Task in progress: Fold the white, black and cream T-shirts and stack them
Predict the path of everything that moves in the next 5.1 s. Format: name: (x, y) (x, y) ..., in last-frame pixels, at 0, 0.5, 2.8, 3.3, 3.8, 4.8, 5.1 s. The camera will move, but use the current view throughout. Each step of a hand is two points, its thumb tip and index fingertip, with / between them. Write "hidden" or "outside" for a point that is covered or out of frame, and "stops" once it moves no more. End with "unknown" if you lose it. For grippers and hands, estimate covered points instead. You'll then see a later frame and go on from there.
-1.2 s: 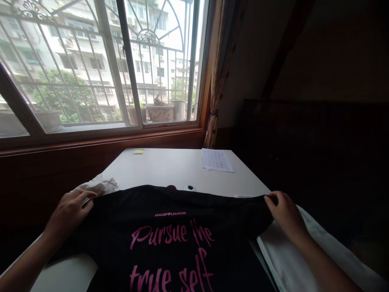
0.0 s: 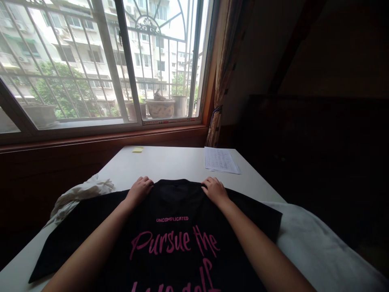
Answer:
black T-shirt with pink lettering: (173, 251) (174, 251) hidden outside outside (170, 282) (168, 284)
right hand: (204, 187)/(202, 185) (218, 187)/(219, 184) unknown

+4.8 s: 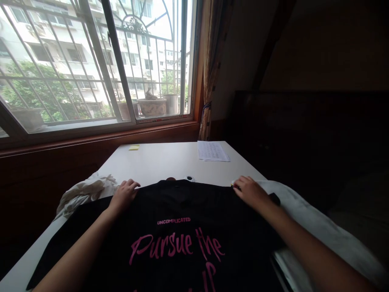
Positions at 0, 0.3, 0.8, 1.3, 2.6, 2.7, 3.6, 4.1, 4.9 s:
left hand: (138, 189)/(141, 188) (159, 192)/(163, 186) (157, 192)/(159, 182) (154, 190)/(157, 181) (166, 198)/(168, 186) (166, 197)/(168, 186) (227, 209)/(224, 195) (226, 203)/(224, 190) (208, 186)/(209, 182)

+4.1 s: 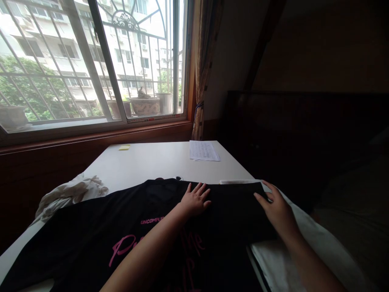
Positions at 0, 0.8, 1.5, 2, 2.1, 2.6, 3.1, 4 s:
left hand: (212, 202)/(211, 190) (195, 186)/(196, 182) (206, 185)/(206, 177) (212, 190)/(216, 185) (216, 201)/(221, 196) (217, 206)/(222, 194) (215, 196)/(219, 186) (214, 212)/(215, 196)
right hand: (257, 193)/(262, 182) (238, 231)/(228, 224) (246, 248)/(234, 241) (249, 251)/(238, 244) (247, 249)/(238, 245) (220, 253)/(223, 254) (220, 258)/(224, 257) (219, 263)/(224, 258)

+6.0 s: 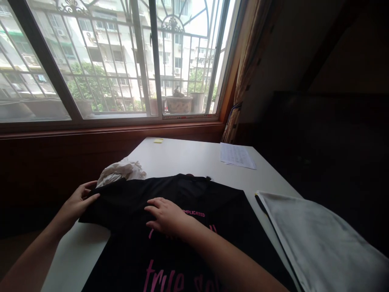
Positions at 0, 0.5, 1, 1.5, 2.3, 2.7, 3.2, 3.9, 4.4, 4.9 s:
black T-shirt with pink lettering: (182, 247) (184, 246) (183, 242) stops
left hand: (103, 192)/(98, 183) (97, 191)/(92, 179) (142, 256)/(163, 247) (119, 236)/(125, 215) (118, 233)/(125, 223) (113, 237)/(122, 231) (121, 245)/(133, 228) (125, 241)/(137, 232) (128, 241)/(136, 246) (157, 206)/(163, 194)
right hand: (145, 227)/(144, 210) (131, 227)/(130, 210) (163, 178)/(158, 180) (156, 188)/(157, 178) (149, 186)/(148, 174) (146, 185)/(143, 179) (136, 201)/(137, 190) (161, 190)/(162, 187) (172, 204)/(170, 201) (174, 203)/(170, 200)

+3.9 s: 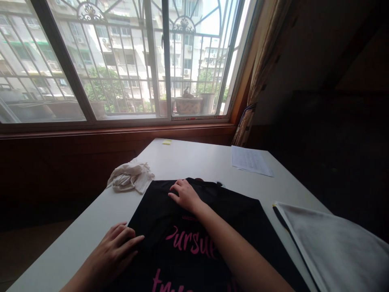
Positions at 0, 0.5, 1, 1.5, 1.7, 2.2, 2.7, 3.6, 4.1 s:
black T-shirt with pink lettering: (193, 251) (194, 252) (194, 252) (196, 251) (196, 252) (196, 252) (196, 246) (198, 230) (198, 227)
left hand: (132, 246)/(144, 238) (135, 248)/(143, 254) (165, 212)/(172, 199) (175, 195)/(175, 184) (178, 194)/(181, 186) (181, 193)/(182, 184) (184, 190)/(182, 180) (186, 176)/(184, 169) (186, 175)/(185, 168)
right hand: (169, 195)/(170, 191) (180, 211)/(178, 207) (183, 210)/(179, 206) (226, 197)/(218, 189) (228, 197)/(221, 193) (229, 200)/(227, 194) (227, 197)/(228, 187) (223, 181)/(225, 175) (223, 179)/(224, 174)

